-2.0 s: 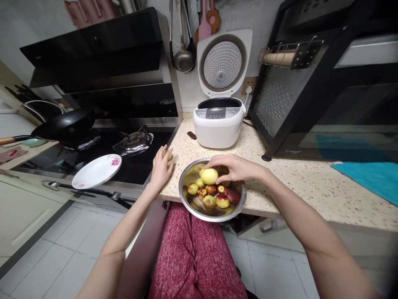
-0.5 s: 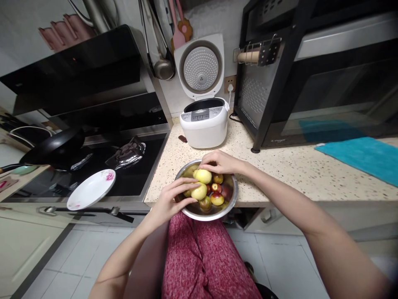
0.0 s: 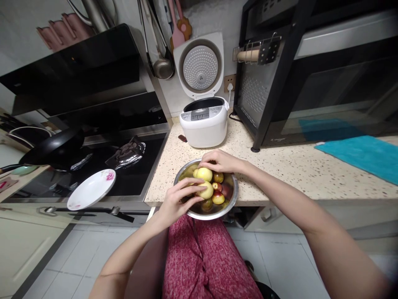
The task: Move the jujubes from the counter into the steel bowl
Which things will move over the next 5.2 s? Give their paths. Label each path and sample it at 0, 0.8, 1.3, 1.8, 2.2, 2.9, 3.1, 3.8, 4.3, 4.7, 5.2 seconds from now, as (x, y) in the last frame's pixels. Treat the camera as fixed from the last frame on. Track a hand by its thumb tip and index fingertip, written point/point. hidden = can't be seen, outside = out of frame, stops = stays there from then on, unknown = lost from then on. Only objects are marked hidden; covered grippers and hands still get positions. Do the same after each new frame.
steel bowl: (206, 189) (206, 189) (205, 188) (201, 187) (192, 176) (186, 163) (184, 163) (191, 157) (204, 160) (208, 179) (204, 192)
large pale yellow jujube: (205, 174) (203, 175) (203, 175) (201, 176) (190, 167) (181, 167) (173, 168) (177, 167) (178, 168) (177, 168) (175, 163)
large pale yellow jujube with a stem dot: (206, 190) (209, 189) (209, 189) (208, 188) (197, 172) hidden hidden hidden hidden hidden hidden
left hand: (201, 200)/(208, 189) (181, 192)/(194, 186) (180, 191)/(193, 183) (174, 182)/(185, 171) (175, 171)/(180, 157) (186, 175)/(178, 153) (187, 174)/(177, 154) (185, 174)/(173, 153) (188, 179)/(174, 154) (185, 176)/(173, 154) (178, 170)/(172, 154)
right hand: (199, 166)/(201, 172) (199, 165)/(201, 170) (218, 169)/(214, 173) (223, 208)/(217, 210) (207, 182)/(205, 184) (184, 159)/(193, 160) (182, 154)/(192, 156) (185, 148)/(193, 148) (196, 148)/(208, 147) (217, 182)/(220, 186) (211, 224)/(202, 224)

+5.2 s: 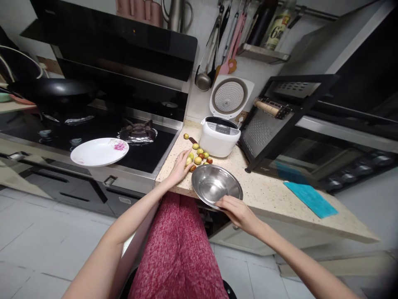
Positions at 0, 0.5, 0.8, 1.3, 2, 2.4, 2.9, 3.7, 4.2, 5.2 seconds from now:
round reddish-brown jujube: hidden hidden (210, 160) (210, 166) (210, 176) (209, 181) (212, 184) stops
yellow jujube with brown patches: (186, 136) (186, 136) (186, 136) (186, 136) (186, 136) (186, 136) (186, 136) hidden hidden (207, 178)
left hand: (193, 164)/(193, 149) (189, 158)/(190, 150) (193, 161)/(199, 155) (195, 172)/(205, 172) (195, 173)/(205, 172) (195, 173)/(204, 173) (196, 175)/(203, 172) (196, 178)/(202, 175) (197, 178)/(202, 175) (194, 177)/(200, 176)
right hand: (222, 209)/(213, 208) (223, 180)/(216, 176) (213, 157)/(209, 157) (212, 163)/(205, 160) (213, 178)/(206, 175) (211, 183)/(205, 181) (218, 160)/(212, 159) unknown

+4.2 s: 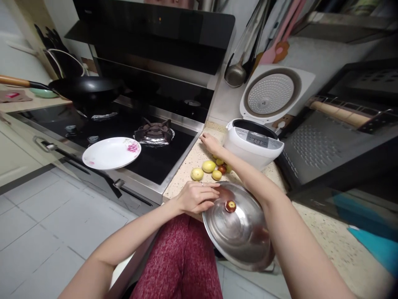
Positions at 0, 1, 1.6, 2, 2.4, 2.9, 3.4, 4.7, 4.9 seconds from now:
green jujube: (228, 169) (228, 169) (228, 169) (228, 169) (229, 170) (230, 171) (231, 173) (230, 219) (231, 220)
right hand: (203, 142)/(197, 140) (230, 213)/(219, 207) (228, 219)/(217, 208) (245, 177)/(236, 171) (229, 177)/(223, 165) (233, 176)/(226, 167) (231, 176)/(224, 171) (228, 224)/(220, 216) (228, 225)/(220, 215)

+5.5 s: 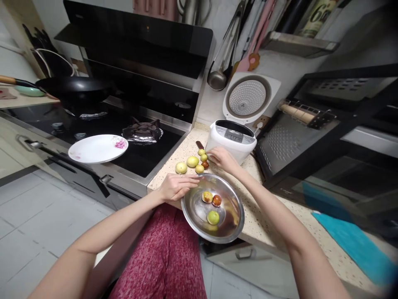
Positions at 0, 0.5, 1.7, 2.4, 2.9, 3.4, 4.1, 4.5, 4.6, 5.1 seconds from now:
pale yellow-green jujube: (201, 152) hidden (205, 194) (202, 202) stops
oval yellow jujube: hidden hidden hidden hidden hidden (176, 181) (198, 205) (201, 209) (202, 210) (207, 215)
left hand: (188, 189)/(198, 188) (190, 190)/(199, 188) (188, 190)/(199, 187) (180, 177)/(195, 174) (180, 183)/(189, 177) (179, 185)/(182, 179) (202, 215)/(208, 207) (203, 214)/(206, 210) (202, 223)/(207, 213) (196, 238)/(207, 226)
right hand: (210, 157)/(205, 156) (199, 152)/(199, 153) (208, 198)/(201, 191) (204, 208)/(195, 202) (211, 196)/(203, 192) (211, 192)/(205, 191) (210, 191)/(205, 192) (210, 191)/(205, 193) (210, 191)/(205, 193) (215, 179)/(209, 178)

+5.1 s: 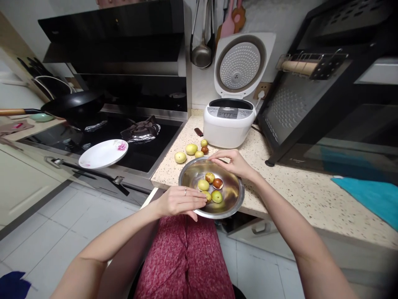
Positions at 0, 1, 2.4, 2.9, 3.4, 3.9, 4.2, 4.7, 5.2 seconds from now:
steel bowl: (211, 188) (223, 217) (208, 197) (209, 200) (212, 206) (213, 207) (213, 207) (203, 187) (203, 186)
round reddish-brown jujube: (218, 184) (227, 208) (215, 193) (217, 197) (220, 202) (220, 203) (221, 202) (210, 185) (213, 186)
yellow jujube with brown patches: (210, 178) (216, 199) (204, 184) (201, 186) (203, 191) (204, 191) (204, 190) (195, 178) (195, 177)
green jujube: (216, 196) (227, 225) (214, 206) (214, 207) (217, 215) (217, 215) (218, 215) (209, 195) (210, 194)
pale yellow-green jujube: (203, 184) (209, 210) (197, 194) (196, 196) (198, 202) (199, 202) (199, 202) (192, 188) (192, 186)
oval yellow jujube: (207, 197) (214, 224) (202, 203) (202, 205) (204, 213) (204, 213) (205, 212) (198, 194) (199, 192)
dark red jujube: hidden (212, 167) (214, 181) (211, 185) (213, 192) (213, 192) (215, 190) (204, 176) (204, 176)
red and yellow mottled jujube: hidden (191, 165) (191, 165) (191, 165) (191, 165) (191, 167) (196, 163) (208, 158) (203, 183)
left hand: (199, 219)/(208, 207) (207, 252)/(211, 253) (199, 232)/(208, 223) (199, 230)/(208, 228) (203, 239)/(211, 237) (204, 240)/(212, 237) (204, 239)/(212, 237) (197, 214)/(206, 211) (197, 212)/(207, 208)
right hand: (211, 161)/(206, 162) (209, 164)/(206, 161) (214, 188)/(204, 183) (211, 179)/(203, 176) (205, 160)/(200, 157) (203, 179)/(188, 168) (199, 168)/(192, 160) (208, 163)/(203, 154) (204, 185)/(197, 182)

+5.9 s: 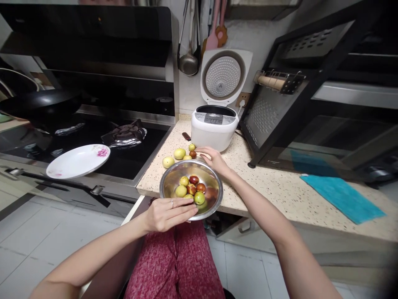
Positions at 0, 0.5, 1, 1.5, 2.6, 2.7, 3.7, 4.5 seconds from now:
small red-brown jujube: (193, 154) (195, 155) (198, 157) (200, 154) (201, 177) (200, 178) (200, 183) (202, 183)
small yellow jujube: (187, 158) (187, 158) (187, 158) (187, 158) hidden hidden (186, 160) (191, 147)
right hand: (199, 155)/(193, 152) (196, 157)/(188, 150) (202, 159)/(194, 154) (200, 159)/(194, 153) (201, 179)/(196, 180) (200, 179)/(196, 181) (190, 164)/(183, 157) (197, 153)/(190, 146)

